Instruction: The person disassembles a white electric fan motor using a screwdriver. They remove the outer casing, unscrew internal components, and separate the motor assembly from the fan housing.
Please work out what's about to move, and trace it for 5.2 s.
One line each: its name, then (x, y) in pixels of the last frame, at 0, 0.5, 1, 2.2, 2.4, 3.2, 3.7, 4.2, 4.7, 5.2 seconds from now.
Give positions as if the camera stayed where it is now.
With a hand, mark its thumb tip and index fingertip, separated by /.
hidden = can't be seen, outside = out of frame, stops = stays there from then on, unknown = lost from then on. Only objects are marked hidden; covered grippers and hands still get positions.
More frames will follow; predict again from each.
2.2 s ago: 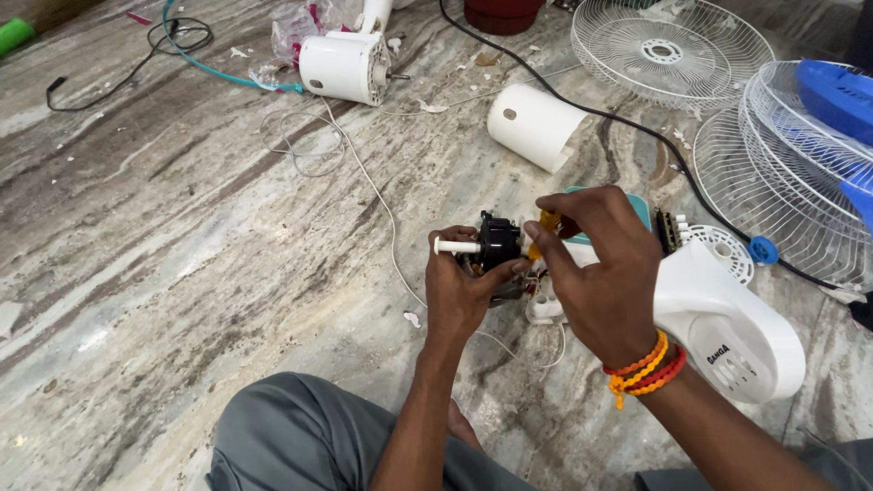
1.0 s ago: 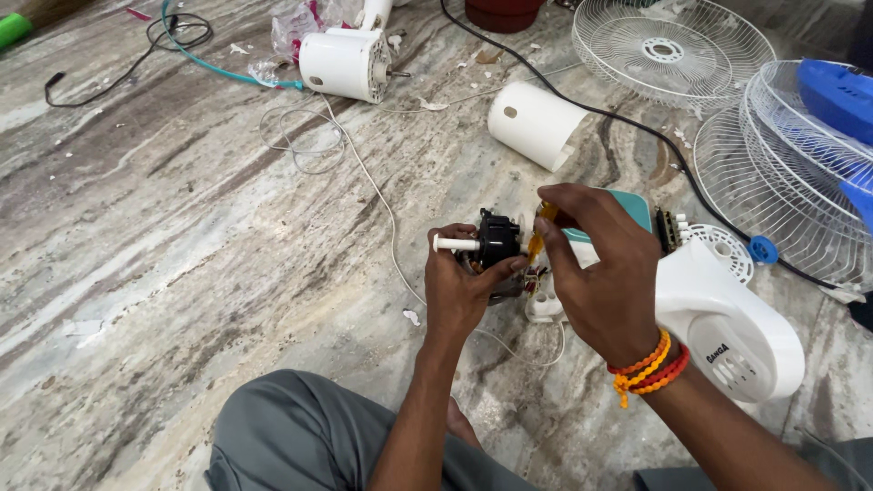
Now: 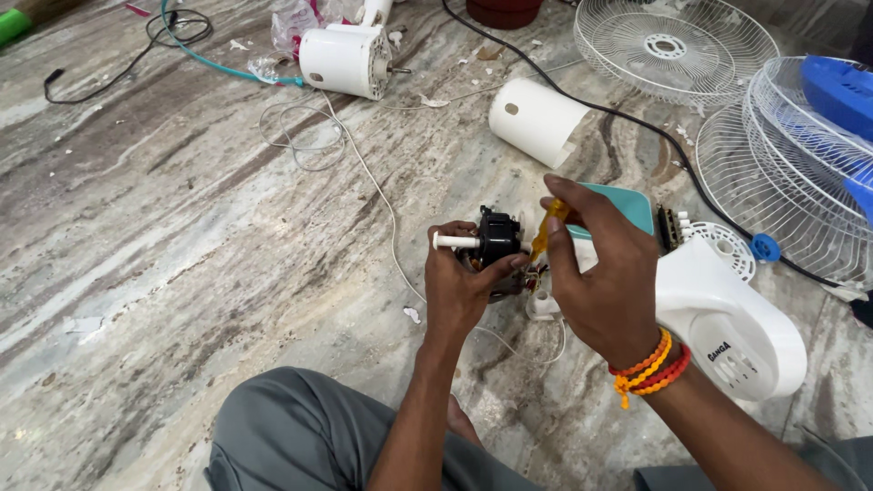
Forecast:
right hand: (547, 219)/(549, 185) (538, 223)/(546, 187) (538, 220)/(555, 187) (554, 219)/(558, 184) (539, 224)/(556, 192) (548, 223)/(555, 186) (540, 228)/(553, 186) (544, 222)/(557, 191) (546, 217)/(569, 191) (548, 216)/(561, 193)

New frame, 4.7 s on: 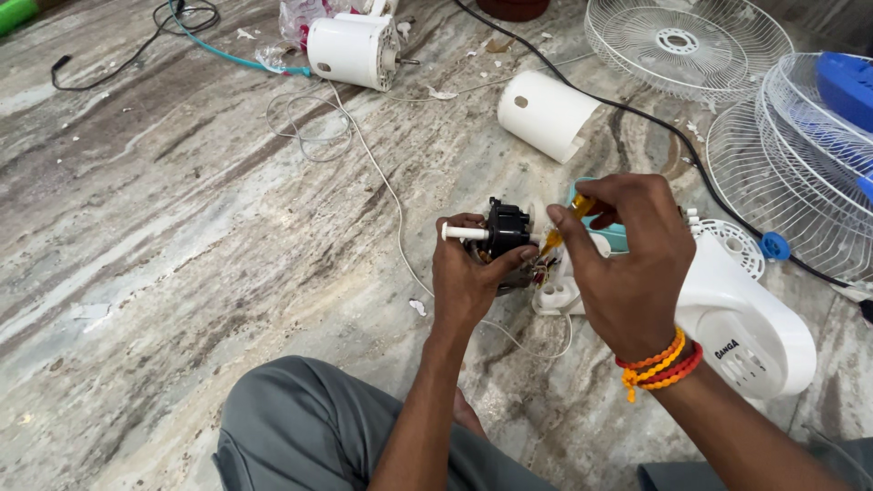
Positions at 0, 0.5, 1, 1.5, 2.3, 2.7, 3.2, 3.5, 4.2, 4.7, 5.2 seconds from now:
yellow-handled screwdriver: (557, 235) (555, 233) (559, 232) (559, 234) (559, 235) (558, 236) (571, 264) (560, 273) (552, 274) (564, 270) (591, 260)
right hand: (557, 211)/(580, 186) (559, 210)/(573, 187) (571, 207)/(582, 179) (571, 222)/(585, 180) (567, 218)/(583, 180) (569, 214)/(592, 172) (540, 261)/(553, 260) (532, 274)/(541, 269) (537, 277)/(538, 267) (542, 263)/(545, 255) (562, 244)/(568, 234)

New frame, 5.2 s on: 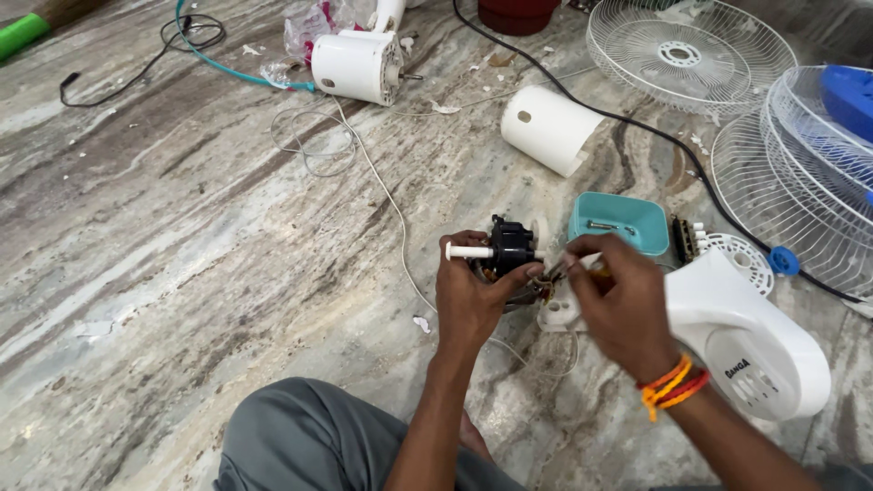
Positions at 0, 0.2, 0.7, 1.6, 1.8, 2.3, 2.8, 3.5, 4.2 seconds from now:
yellow-handled screwdriver: (597, 276) (651, 241) (665, 279) (639, 280) (656, 307) (588, 292) (549, 307) (571, 276) (591, 274)
fan motor with black gearbox and white knob: (510, 258) (517, 262) (500, 282) (496, 283) (481, 275) (487, 267) (496, 273) (475, 278) (500, 280)
long metal screw: (555, 269) (603, 246) (622, 233) hidden hidden hidden hidden hidden hidden
left hand: (541, 264)/(478, 239) (547, 269)/(480, 241) (496, 256)/(479, 259) (499, 259)/(485, 250) (484, 252)/(462, 239) (523, 264)/(468, 232) (547, 284)/(472, 232) (481, 280)/(440, 232) (512, 294)/(481, 236)
right hand: (568, 260)/(573, 249) (615, 237)/(620, 230) (646, 228)/(642, 231) (631, 229)/(627, 232) (623, 250)/(615, 245) (554, 290)/(560, 276) (507, 325)/(524, 294) (565, 283)/(560, 268) (591, 261)/(601, 245)

